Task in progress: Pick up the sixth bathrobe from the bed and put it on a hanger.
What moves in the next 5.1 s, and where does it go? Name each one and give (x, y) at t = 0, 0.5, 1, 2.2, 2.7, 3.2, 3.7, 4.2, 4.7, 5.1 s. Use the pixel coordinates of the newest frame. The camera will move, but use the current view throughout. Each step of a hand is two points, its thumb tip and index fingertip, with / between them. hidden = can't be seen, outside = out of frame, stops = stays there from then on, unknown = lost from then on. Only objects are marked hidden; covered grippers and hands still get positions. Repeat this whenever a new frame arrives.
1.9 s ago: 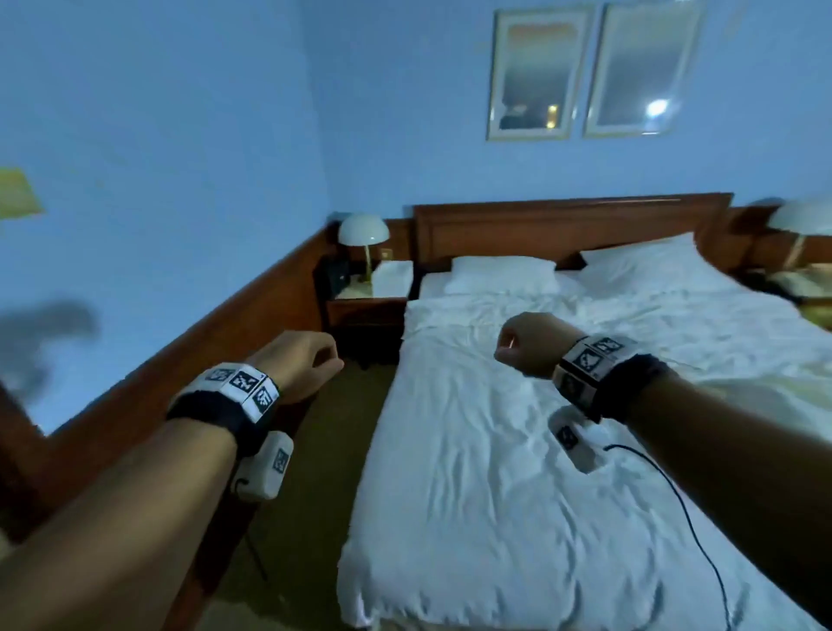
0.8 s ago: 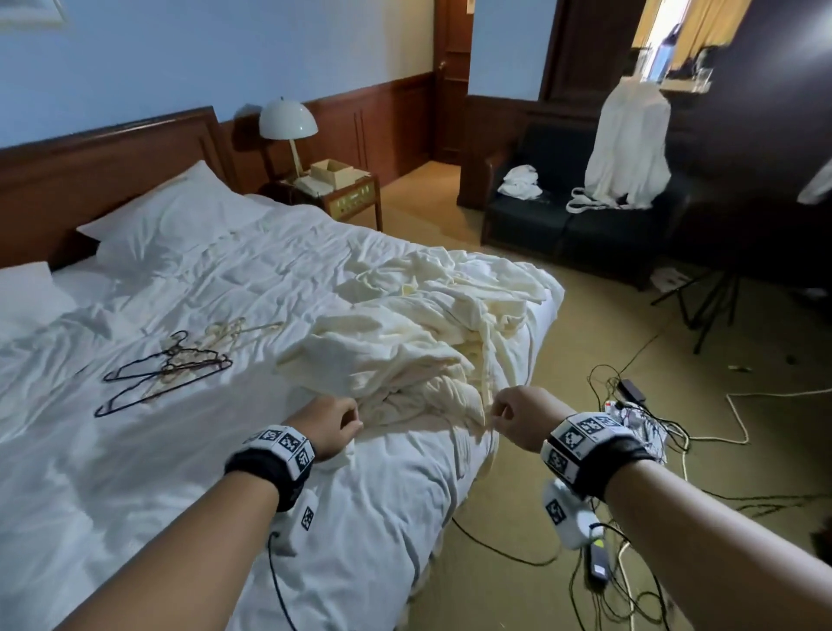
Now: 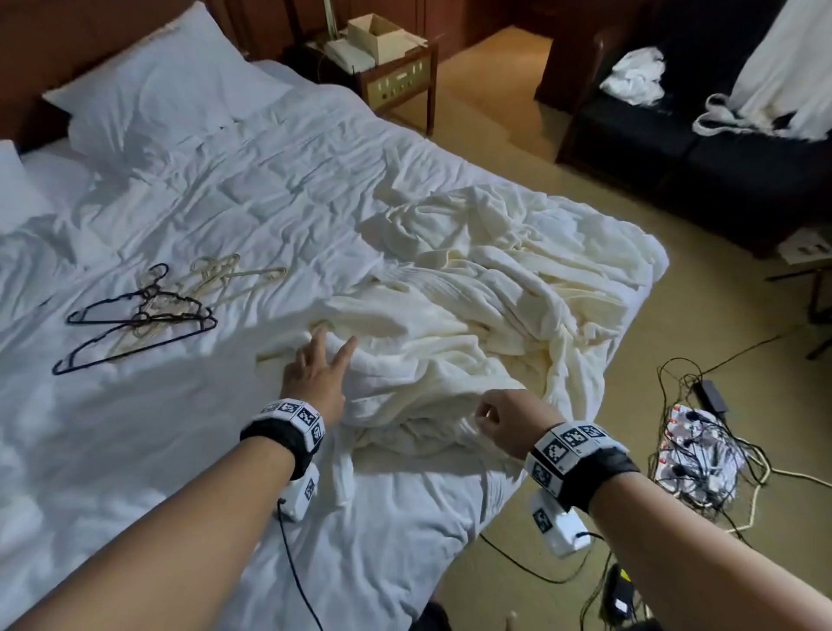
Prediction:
cream bathrobe with red logo: (435, 358) (415, 358) (423, 321) (506, 320) (501, 310) (464, 349) (341, 202) (162, 547) (342, 473) (342, 473)
left hand: (337, 390)/(351, 338) (338, 313)/(346, 303) (329, 166)/(310, 163) (481, 256)/(456, 208) (426, 241)/(415, 242) (441, 273)/(433, 269) outside outside (124, 529)/(103, 531) (139, 437)/(130, 437)
right hand: (480, 416)/(480, 422) (416, 406)/(423, 331) (486, 160)/(491, 166) (600, 179)/(620, 197) (653, 133)/(663, 148) (520, 234)/(504, 227) outside outside (220, 398)/(216, 385) (207, 343)/(216, 337)

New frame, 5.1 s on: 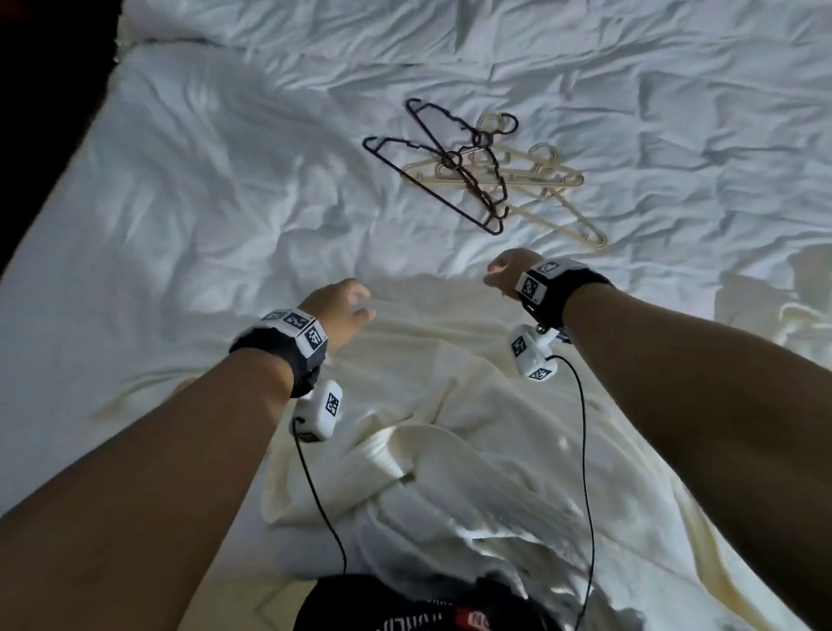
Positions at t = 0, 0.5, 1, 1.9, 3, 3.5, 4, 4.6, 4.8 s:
cream bathrobe with red logo: (455, 455) (455, 455) (455, 455) (455, 480) (421, 511) (518, 484) (503, 531) (451, 579) (422, 540)
dark red plastic hanger: (439, 181) (433, 174) (429, 201) (514, 390) (354, 491) (617, 476) (531, 499) outside hidden
left hand: (372, 312)/(366, 297) (347, 323)/(343, 318) (355, 331)/(351, 331) (322, 515)/(342, 499) (313, 580)/(308, 603) (465, 555)/(393, 543) outside/(378, 626) outside outside
right hand: (487, 276)/(496, 271) (466, 238)/(468, 215) (482, 243)/(482, 251) (558, 476)/(522, 465) (338, 591)/(384, 588) (683, 610)/(656, 575) outside/(554, 621) outside unknown

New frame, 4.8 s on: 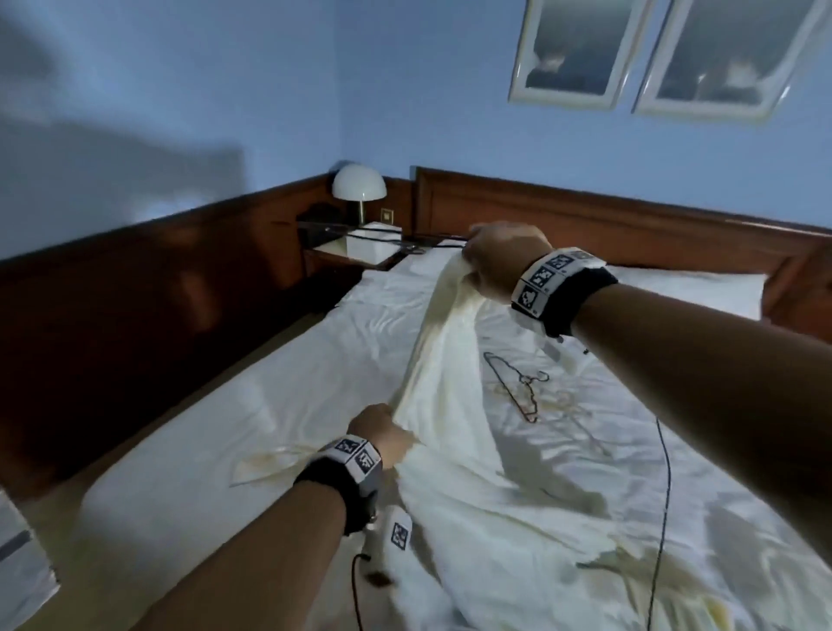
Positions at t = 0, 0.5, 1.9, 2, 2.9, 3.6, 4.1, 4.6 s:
cream bathrobe with red logo: (474, 481) (743, 100) outside outside outside outside outside outside
dark red plastic hanger: (383, 237) outside outside outside (729, 568) outside (635, 625) (592, 604)
left hand: (420, 437)/(405, 431) outside (712, 516)/(739, 513) (697, 517)/(713, 513) (605, 507)/(606, 496) (600, 509)/(624, 507) (624, 510)/(637, 503) (629, 514)/(624, 502)
right hand: (465, 271)/(479, 259) outside outside outside outside outside (655, 588)/(653, 604) (612, 573)/(609, 589)

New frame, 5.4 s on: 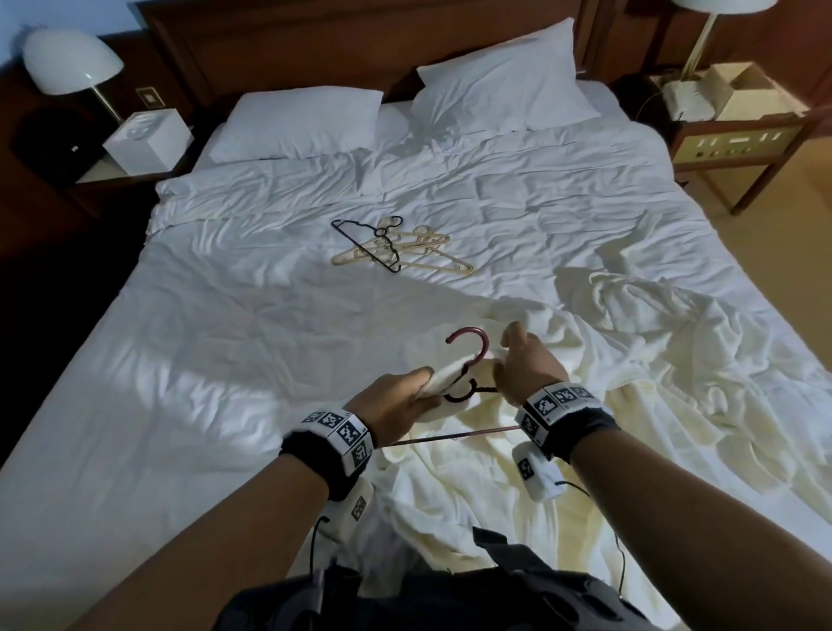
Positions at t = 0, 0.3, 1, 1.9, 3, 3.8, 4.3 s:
cream bathrobe with red logo: (481, 481) (502, 455) (516, 440) (568, 287) hidden (77, 260) (116, 510)
dark red plastic hanger: (462, 403) (448, 358) (486, 316) (628, 139) hidden outside outside
left hand: (438, 399)/(419, 397) (420, 366)/(408, 368) (432, 320)/(441, 312) (530, 133)/(508, 132) unknown
right hand: (499, 363)/(509, 346) (573, 346)/(571, 330) (507, 300)/(531, 292) (650, 144)/(685, 125) unknown

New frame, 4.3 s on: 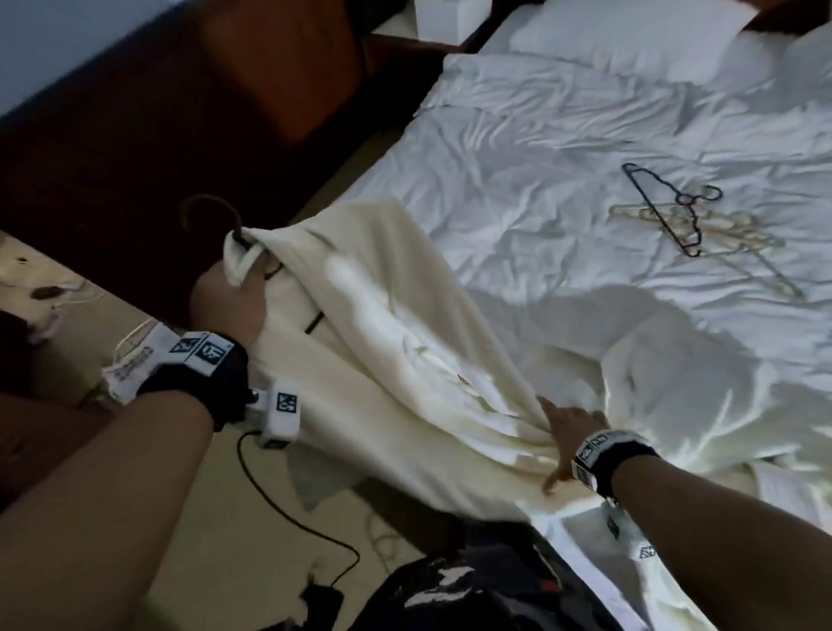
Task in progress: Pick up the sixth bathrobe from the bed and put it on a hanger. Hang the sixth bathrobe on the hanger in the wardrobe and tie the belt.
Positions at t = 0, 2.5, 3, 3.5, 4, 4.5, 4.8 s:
cream bathrobe with red logo: (422, 377) outside hidden hidden hidden hidden hidden
right hand: (542, 491)/(540, 392) (54, 326)/(93, 304) outside unknown

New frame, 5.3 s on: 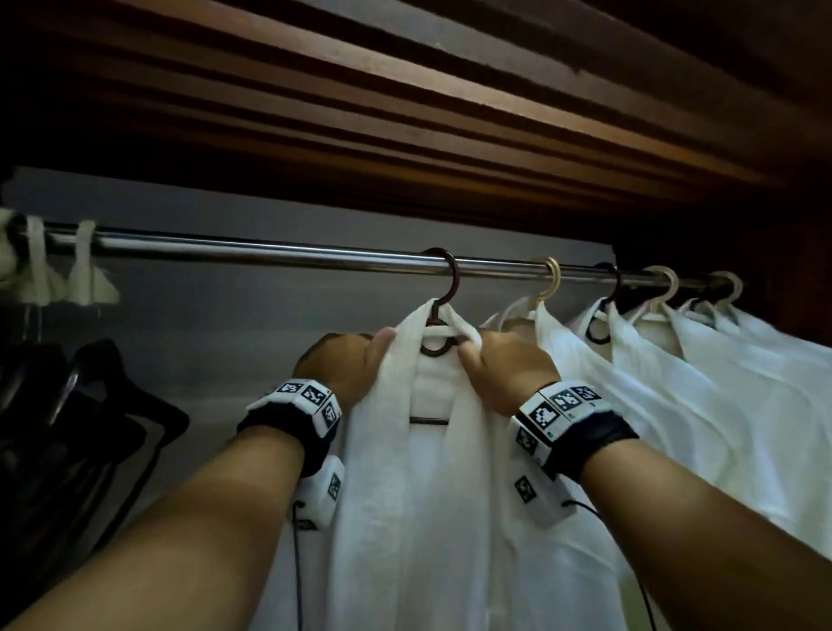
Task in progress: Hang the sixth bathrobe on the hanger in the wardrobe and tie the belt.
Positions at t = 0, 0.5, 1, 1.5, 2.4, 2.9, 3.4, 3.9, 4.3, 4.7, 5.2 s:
cream bathrobe with red logo: (422, 488) (423, 558) (434, 591) (505, 620) (468, 607) (465, 614) (502, 590) (529, 554) (511, 523) (513, 502) (472, 495)
left hand: (389, 327)/(370, 370) (386, 337)/(352, 372) outside (456, 447)/(444, 423) (500, 436)/(483, 392) (516, 446)/(495, 450) (510, 432)/(484, 432) (522, 387)/(509, 424) (494, 393)/(476, 382) (504, 379)/(498, 394) (402, 350)/(373, 316)
right hand: (465, 340)/(467, 353) (449, 382)/(486, 358) outside/(544, 617) (546, 534)/(560, 457) (543, 554)/(541, 489) (503, 528)/(529, 507) (626, 402)/(638, 425) (614, 408)/(627, 415) (583, 398)/(579, 393) (604, 371)/(605, 375) (542, 387)/(534, 365)

